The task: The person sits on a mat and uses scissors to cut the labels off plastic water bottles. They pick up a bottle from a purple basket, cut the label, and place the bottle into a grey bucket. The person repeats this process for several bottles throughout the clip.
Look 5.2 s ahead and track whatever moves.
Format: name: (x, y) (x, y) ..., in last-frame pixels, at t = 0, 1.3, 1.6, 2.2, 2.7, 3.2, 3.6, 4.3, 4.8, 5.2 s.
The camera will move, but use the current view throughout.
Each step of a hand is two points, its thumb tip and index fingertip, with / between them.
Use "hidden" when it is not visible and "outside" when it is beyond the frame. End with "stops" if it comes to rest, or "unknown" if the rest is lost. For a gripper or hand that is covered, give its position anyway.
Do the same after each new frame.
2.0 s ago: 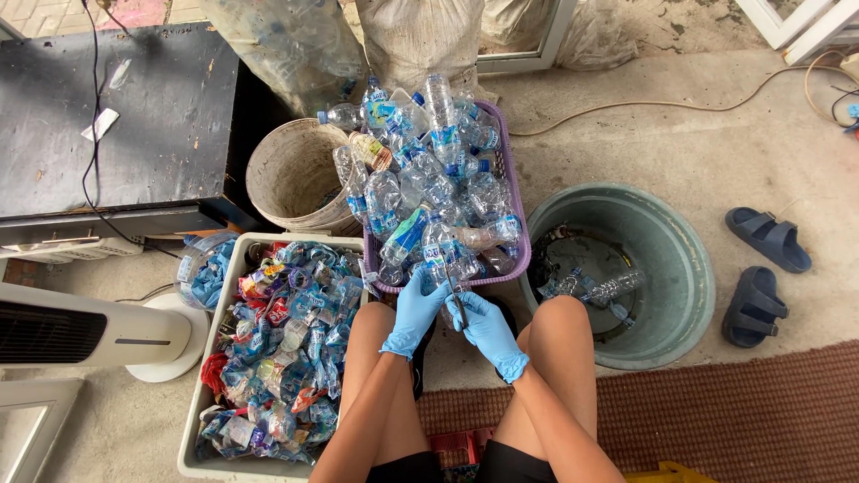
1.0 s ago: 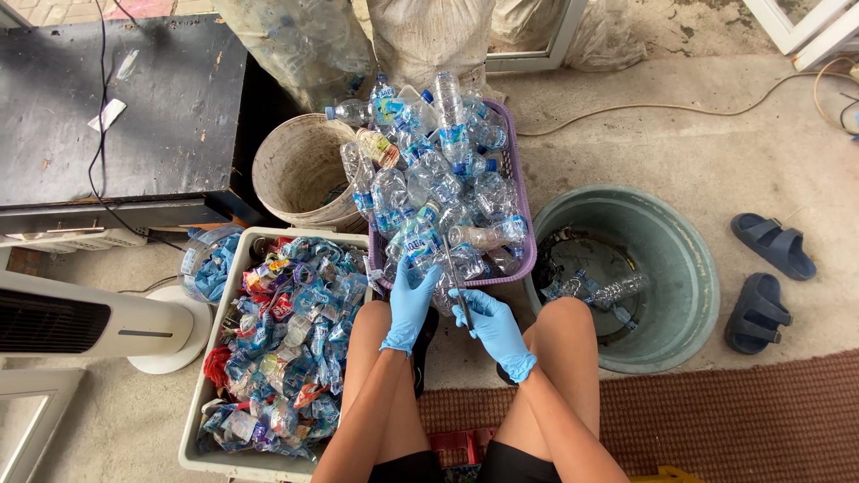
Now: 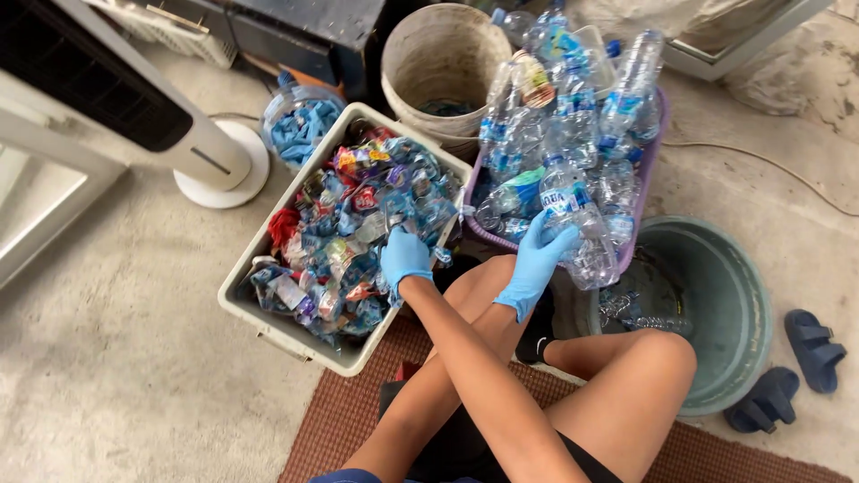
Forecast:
black-handled scissors: (392, 237) (353, 267) stops
clear ribbed water bottle: (576, 224) (554, 228) (582, 247) (625, 251) (623, 257) (588, 267) (612, 272) (580, 231) (580, 240) (571, 235)
blue Aqua bottle label: (565, 200) (543, 199) (586, 223) (622, 255) (617, 263) (616, 263) (657, 244) (650, 271) (475, 226) (361, 221)
left hand: (576, 229)/(554, 207) (549, 230)/(535, 205) (581, 254)/(561, 212) (603, 286)/(600, 239) (585, 275)/(599, 243) (571, 282)/(594, 247) (571, 286)/(596, 257) (577, 257)/(563, 218) (572, 266)/(556, 230) (574, 256)/(551, 225)
right hand: (384, 248)/(395, 245) (418, 207)/(420, 192) (614, 237)/(626, 228) (616, 267)/(639, 264) (605, 265)/(610, 274) (617, 257)/(621, 262) (653, 244)/(654, 250) (652, 281)/(645, 284) (465, 237)/(466, 236) (356, 226)/(362, 229)

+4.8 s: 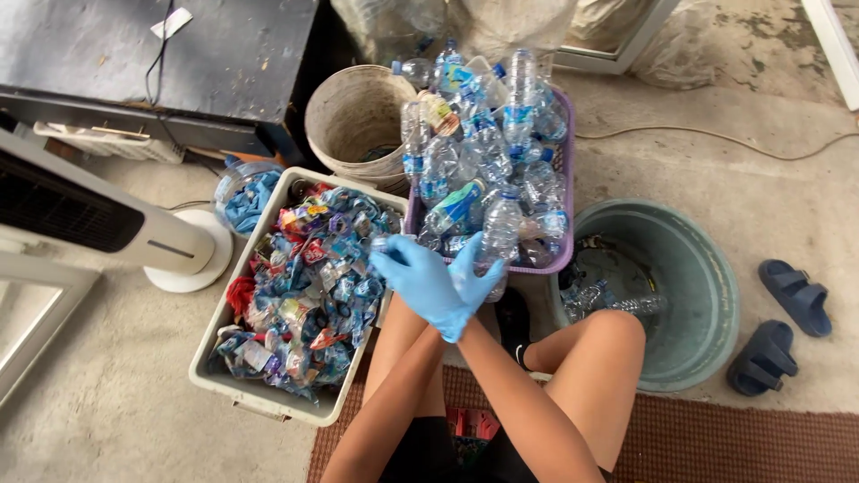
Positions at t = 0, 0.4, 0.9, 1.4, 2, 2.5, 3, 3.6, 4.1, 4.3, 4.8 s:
clear ribbed water bottle: (501, 239) (488, 236) (462, 234) (461, 234) (464, 233) (466, 235) (472, 236) (646, 223) (627, 293) (633, 287) (605, 254)
blue Aqua bottle label: (380, 246) (299, 267) (287, 297) (273, 298) (288, 283) hidden hidden hidden hidden hidden hidden
left hand: (500, 264)/(477, 235) (490, 254)/(469, 231) (460, 238)/(445, 224) (456, 237)/(444, 222) (460, 237)/(446, 221) (462, 239)/(447, 223) (470, 242)/(457, 224) (508, 245)/(510, 239) (518, 252)/(521, 244) (517, 249)/(523, 243) (366, 304)/(368, 298)
right hand: (372, 257)/(375, 256) (294, 273)/(303, 274) (283, 297)/(297, 299) (264, 295)/(295, 303) (286, 279)/(306, 285) (286, 252)/(296, 234) (455, 229)/(487, 192) (626, 240)/(638, 237) (622, 299)/(613, 307) (626, 287)/(620, 307) (655, 225)/(647, 224)

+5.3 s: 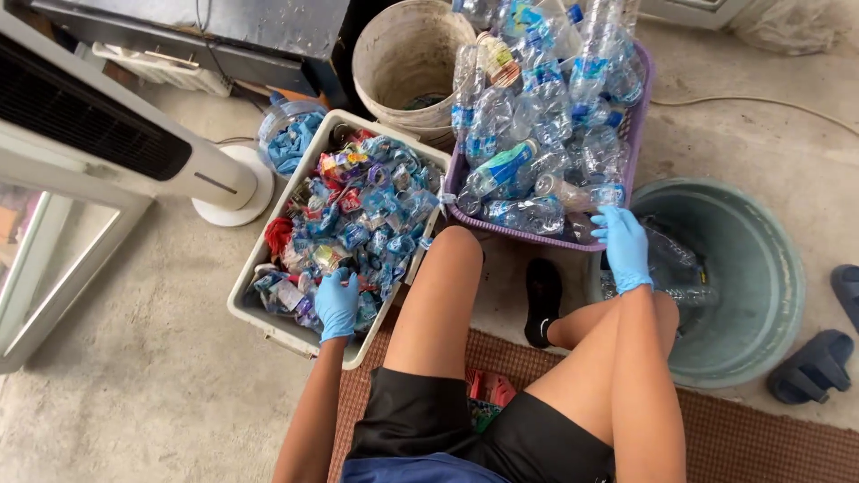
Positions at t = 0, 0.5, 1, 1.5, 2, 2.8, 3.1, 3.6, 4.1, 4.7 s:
black-handled scissors: (344, 267) (346, 255) (343, 262) (340, 260) (326, 260) (350, 223) (436, 212) (570, 202) (633, 206) (643, 207)
left hand: (357, 275)/(349, 274) (359, 263)/(349, 268) (358, 268)/(353, 274) (358, 270)/(352, 277) (336, 264)/(339, 273) (329, 251)/(336, 247) (416, 222)/(423, 217) (548, 215)/(557, 213) (572, 227)/(565, 208) (551, 198)/(545, 191)
right hand: (606, 205)/(601, 207) (598, 209)/(593, 212) (594, 212)/(589, 216) (589, 211)/(584, 216) (579, 211)/(575, 216) (438, 204)/(424, 195) (455, 224)/(445, 216) (549, 234)/(553, 213) (606, 229)/(614, 219) (614, 222)/(628, 217)

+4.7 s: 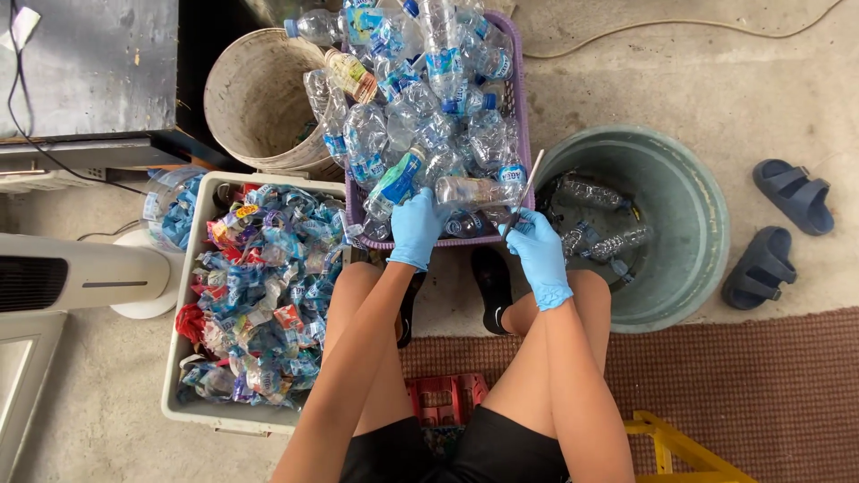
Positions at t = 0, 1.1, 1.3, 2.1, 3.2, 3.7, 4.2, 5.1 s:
black-handled scissors: (519, 204) (508, 216) (529, 215) (444, 253) (437, 259) stops
crumpled clear water bottle: (446, 221) (456, 219) (470, 215) (410, 204) (409, 208) (413, 212) stops
light blue bottle label: hidden (484, 201) (496, 199) (407, 184) (406, 190) stops
left hand: (440, 213)/(430, 208) (441, 258)/(437, 243) (417, 253)/(425, 229) (428, 236)/(425, 227) (423, 233)/(421, 224) (429, 237)/(426, 231) (426, 237)/(414, 224) (428, 240)/(383, 202)
right hand: (497, 227)/(512, 215) (467, 225)/(480, 206) (495, 214)/(502, 202) (447, 271)/(436, 265) (439, 277)/(431, 272) (438, 274)/(433, 263) stops

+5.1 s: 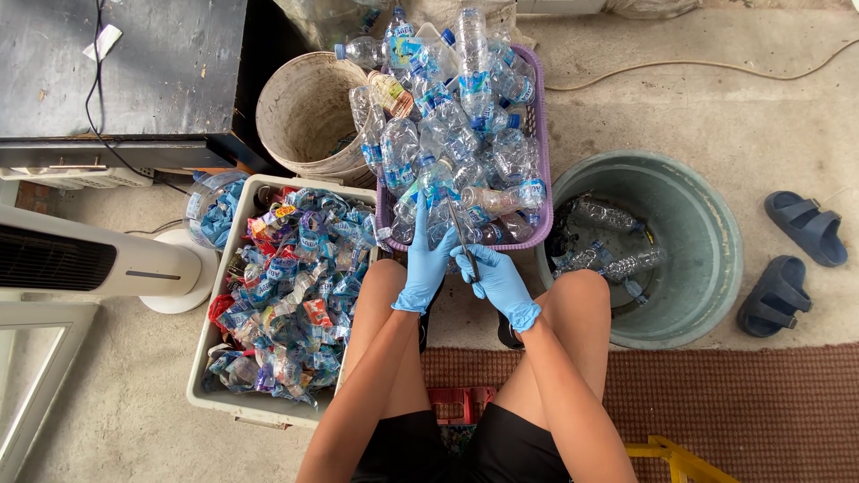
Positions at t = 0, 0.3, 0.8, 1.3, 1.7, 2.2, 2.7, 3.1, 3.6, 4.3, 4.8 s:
black-handled scissors: (463, 243) (463, 242) (468, 241) (469, 242) (469, 242) (475, 244) (475, 237) (507, 213) (471, 226) (289, 282) (310, 313)
crumpled clear water bottle: (440, 209) (440, 210) (444, 209) (445, 209) (445, 210) (463, 220) (458, 217) (464, 226) (441, 224) (306, 328) (266, 380)
light blue bottle label: (438, 193) (437, 194) (441, 193) (442, 194) (442, 194) (463, 205) (457, 202) (463, 207) (438, 213) (298, 317) (259, 370)
left hand: (457, 228)/(419, 190) (457, 229)/(419, 191) (460, 230)/(422, 191) (460, 230)/(423, 191) (460, 230)/(421, 191) (472, 241)/(445, 199) (468, 239)/(437, 196) (470, 242)/(446, 200) (446, 236)/(413, 200) (315, 336)/(274, 323) (280, 384)/(244, 377)
right hand: (462, 261)/(458, 253) (463, 259)/(459, 253) (468, 257)/(464, 254) (469, 262)/(460, 251) (470, 263)/(458, 251) (480, 260)/(468, 255) (474, 260)/(469, 242) (481, 231)/(500, 216) (455, 237)/(467, 215) (298, 303)/(307, 297) (311, 330)/(318, 319)

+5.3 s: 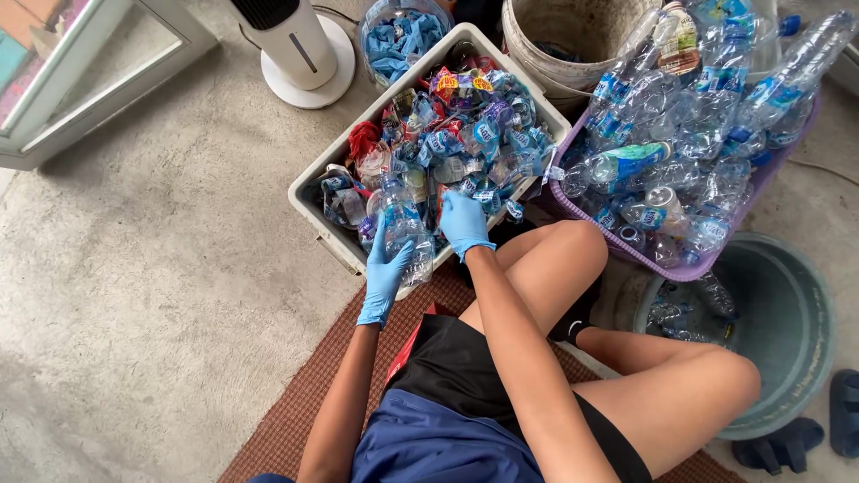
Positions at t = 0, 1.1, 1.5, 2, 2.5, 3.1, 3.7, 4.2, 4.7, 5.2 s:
crumpled clear water bottle: (405, 228) (448, 220) (477, 216) (371, 205) (381, 225) (452, 205) (771, 258) (791, 329) (726, 328) (767, 303)
light blue bottle label: (401, 217) (453, 200) (512, 158) (458, 191) (453, 182) (490, 190) hidden hidden hidden hidden
left hand: (415, 242)/(382, 213) (433, 231)/(446, 202) (443, 237)/(454, 202) (379, 235)/(353, 206) (392, 252)/(367, 226) (461, 229)/(439, 200) (751, 275)/(749, 251) (722, 292)/(724, 288) (660, 271)/(672, 261) (439, 212)/(431, 216)
right hand: (443, 208)/(441, 203) (459, 194)/(466, 198) (512, 146)/(516, 150) (449, 179)/(453, 180) (456, 166)/(456, 169) (503, 178)/(499, 172) (753, 291)/(754, 290) (785, 344)/(771, 345) (722, 329)/(710, 334) (855, 271)/(846, 260)

